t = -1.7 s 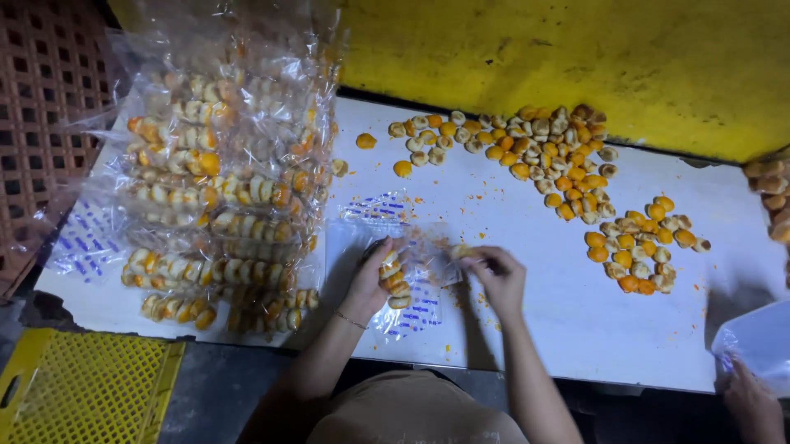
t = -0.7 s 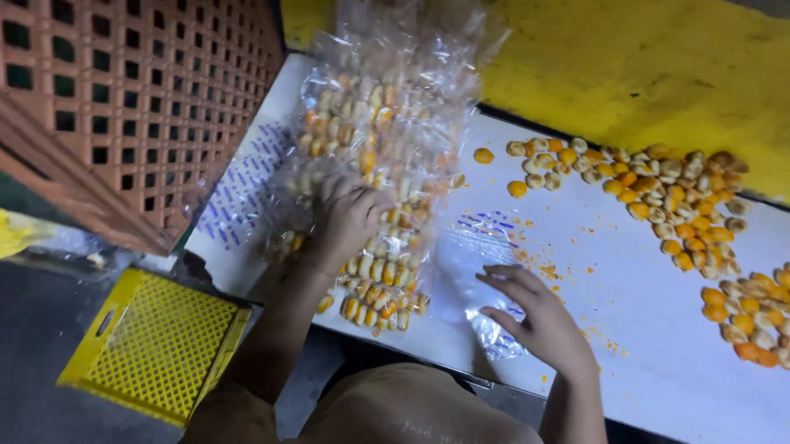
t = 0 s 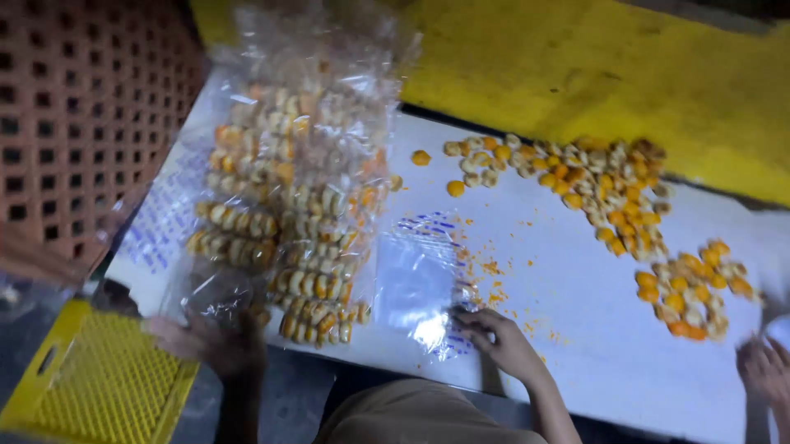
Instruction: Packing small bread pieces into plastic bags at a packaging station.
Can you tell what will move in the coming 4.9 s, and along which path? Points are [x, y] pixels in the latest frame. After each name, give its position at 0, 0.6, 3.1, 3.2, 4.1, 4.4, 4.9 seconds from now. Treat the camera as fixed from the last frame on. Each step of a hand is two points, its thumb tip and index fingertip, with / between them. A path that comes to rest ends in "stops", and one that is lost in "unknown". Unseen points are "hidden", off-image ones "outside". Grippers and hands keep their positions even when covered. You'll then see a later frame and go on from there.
clear plastic bag with blue print: [422, 296] [428, 301] hidden hidden [423, 312] [420, 305] [405, 303]
handful of orange-topped bread pieces: hidden hidden hidden hidden [492, 217] [482, 210] [421, 173]
left hand: [252, 316]/[183, 303] [435, 308]/[432, 313] unknown
right hand: [468, 335]/[458, 320] [439, 330]/[425, 293] [573, 183]/[569, 176] [561, 203]/[561, 188] [485, 212]/[501, 202] [475, 214]/[493, 198] [411, 182]/[430, 162]

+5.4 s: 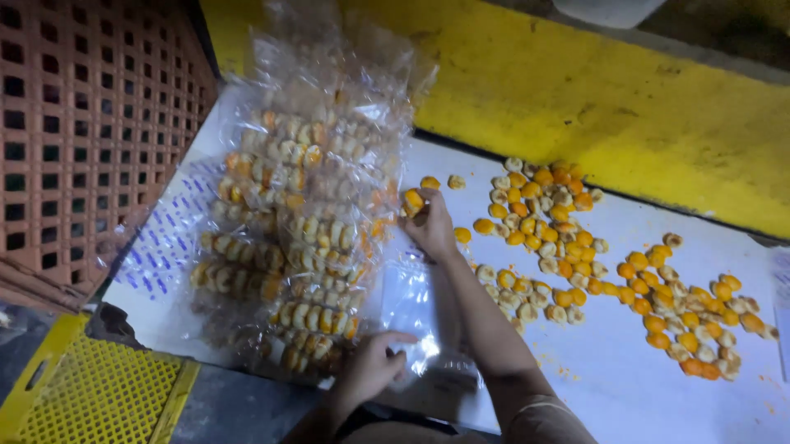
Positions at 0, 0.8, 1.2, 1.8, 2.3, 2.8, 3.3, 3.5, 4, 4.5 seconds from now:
clear plastic bag with blue print: [420, 333] [468, 368] [441, 344] [460, 353] [464, 346] [488, 371] [500, 372] [495, 366] [431, 337] [434, 336]
handful of orange-topped bread pieces: [413, 203] [482, 358] [430, 346] [456, 356] [460, 347] [487, 371] [500, 372] [495, 366] [422, 339] [429, 338]
left hand: [402, 358]/[419, 344] [491, 368]/[491, 355] [416, 309]/[435, 317] [460, 306]/[461, 316] [466, 307]/[471, 316] [494, 321]/[493, 328] [485, 326]/[506, 330] [480, 323]/[503, 324] [418, 308]/[425, 311] [430, 301]/[433, 308]
right hand: [407, 223]/[419, 196] [490, 385]/[483, 365] [501, 284]/[511, 274] [478, 338]/[470, 328] [483, 372]/[487, 360] [499, 362]/[486, 346] [518, 384]/[515, 358] [509, 362]/[508, 351] [494, 301]/[490, 293] [480, 328]/[490, 316]

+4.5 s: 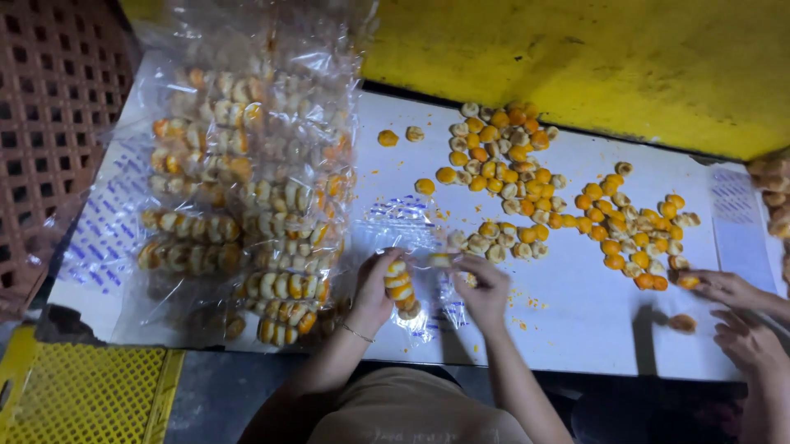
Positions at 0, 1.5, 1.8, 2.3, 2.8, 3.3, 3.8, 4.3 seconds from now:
clear plastic bag with blue print: [405, 284] outside hidden hidden hidden hidden hidden hidden
clear plastic bag with blue print: hidden [409, 279] [409, 279] [414, 292] [425, 306] [419, 301] [434, 323] [440, 319]
left hand: [397, 250]/[401, 256] [363, 31]/[356, 9] [425, 317]/[412, 301] [422, 286]/[418, 282] [428, 312]/[438, 288] [402, 301]/[412, 298] [408, 317]/[426, 313] [417, 325]/[437, 321]
right hand: [448, 269]/[457, 257] [503, 321]/[500, 304] [468, 314]/[456, 301] [428, 287]/[424, 287] [462, 297]/[465, 306] [473, 270]/[479, 271] [521, 258]/[532, 247] [516, 248]/[535, 226]

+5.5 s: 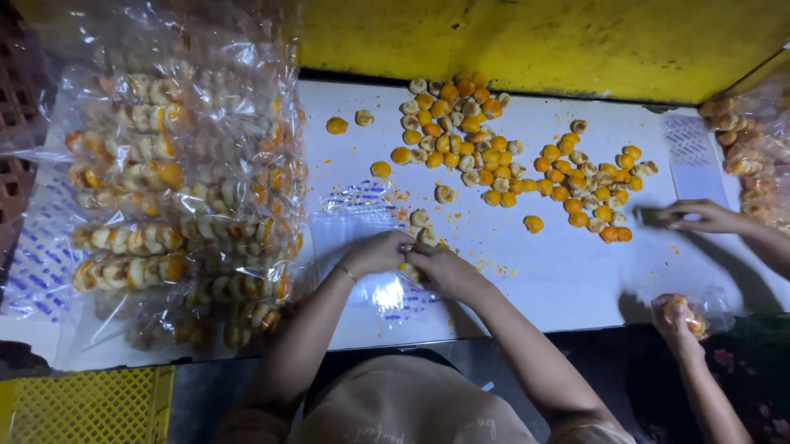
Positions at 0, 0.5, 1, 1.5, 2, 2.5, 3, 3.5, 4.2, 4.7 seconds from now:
clear plastic bag with blue print: [397, 281] [395, 290] [374, 273] [365, 274] [349, 281] outside [218, 3] stops
clear plastic bag with blue print: hidden hidden hidden hidden hidden [366, 259] [366, 259] [375, 277] [384, 280] [387, 284]
handful of orange-topped bread pieces: [410, 265] [398, 280] [367, 279] [361, 277] [344, 280] [274, 125] [218, 3] stops
handful of orange-topped bread pieces: hidden hidden hidden hidden hidden hidden hidden hidden [527, 220] [497, 194]
left hand: [418, 264]/[419, 249] [386, 279]/[384, 255] [346, 250]/[355, 257] [348, 240]/[357, 240] [351, 286]/[349, 258] outside [363, 233]/[357, 229] [365, 266]/[362, 269] [357, 282]/[374, 276] [347, 287]/[369, 278]
right hand: [420, 279]/[405, 259] [434, 318]/[389, 277] [403, 241]/[398, 226] [383, 259]/[388, 244] [373, 304]/[344, 265] [468, 288]/[464, 272] [448, 270]/[442, 260] [367, 266]/[363, 260] [520, 226]/[530, 211] [486, 200]/[503, 187]

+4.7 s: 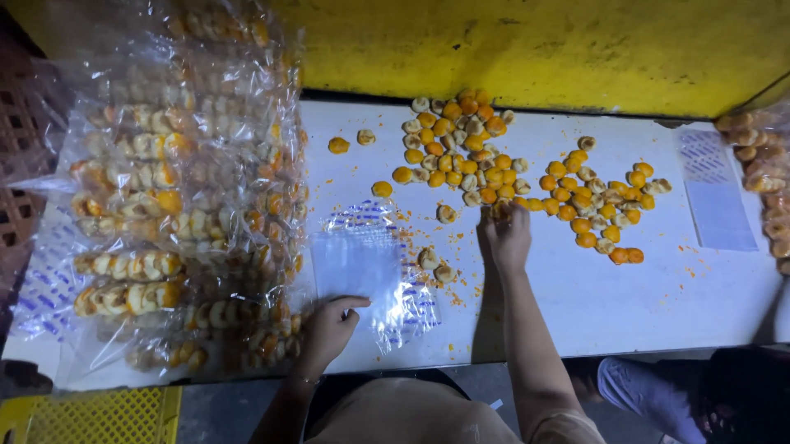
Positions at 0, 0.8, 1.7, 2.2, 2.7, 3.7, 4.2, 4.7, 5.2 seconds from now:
clear plastic bag with blue print: [389, 306] [394, 304] [393, 316] [402, 310] [404, 322] [368, 302] [335, 277] [366, 288] [226, 42]
handful of orange-topped bread pieces: [501, 211] [433, 254] [444, 272] [416, 299] [403, 299] [365, 298] [332, 274] [369, 285] [231, 45]
left hand: [348, 310]/[370, 301] [370, 314]/[390, 300] [384, 301]/[402, 293] [409, 292]/[419, 287] [399, 320]/[399, 295] [365, 260]/[370, 258] [321, 240]/[322, 242] [349, 288]/[357, 258] [208, 18]/[208, 4]
right hand: [491, 217]/[508, 204] [424, 267]/[436, 244] [442, 279]/[460, 255] [425, 307]/[402, 282] [419, 333]/[404, 314] [379, 299]/[371, 291] [367, 295]/[369, 255] [384, 273]/[368, 273] [460, 284]/[450, 278]

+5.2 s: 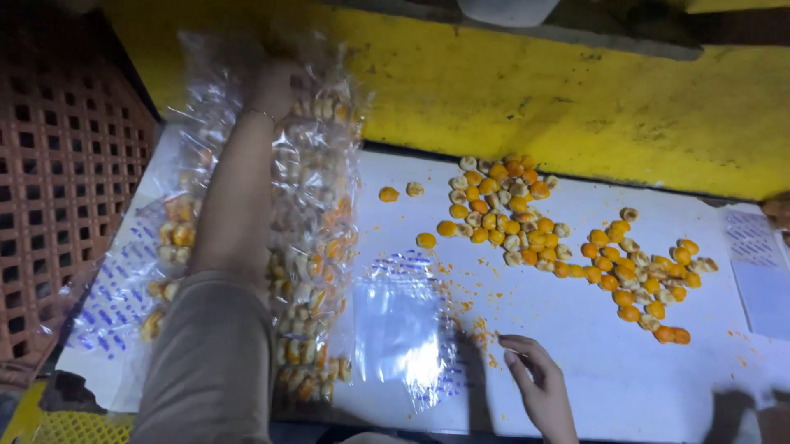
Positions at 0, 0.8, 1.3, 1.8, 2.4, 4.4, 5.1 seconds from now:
clear plastic bag with blue print: [401, 335] [414, 335] [435, 362] [419, 342] [398, 355] [375, 331] [395, 364]
handful of orange-topped bread pieces: hidden hidden hidden hidden [440, 226] [364, 179] [455, 226]
left hand: [305, 86]/[308, 75] [412, 343]/[404, 341] [416, 345]/[431, 328] [388, 328]/[389, 348] [372, 367]/[395, 368] [392, 389]/[401, 383] [384, 386]/[405, 390]
right hand: [508, 354]/[498, 346] [411, 343]/[404, 329] [443, 341]/[441, 330] [444, 318]/[466, 331] [436, 238]/[441, 225] [361, 196]/[358, 180] [448, 228]/[451, 216]

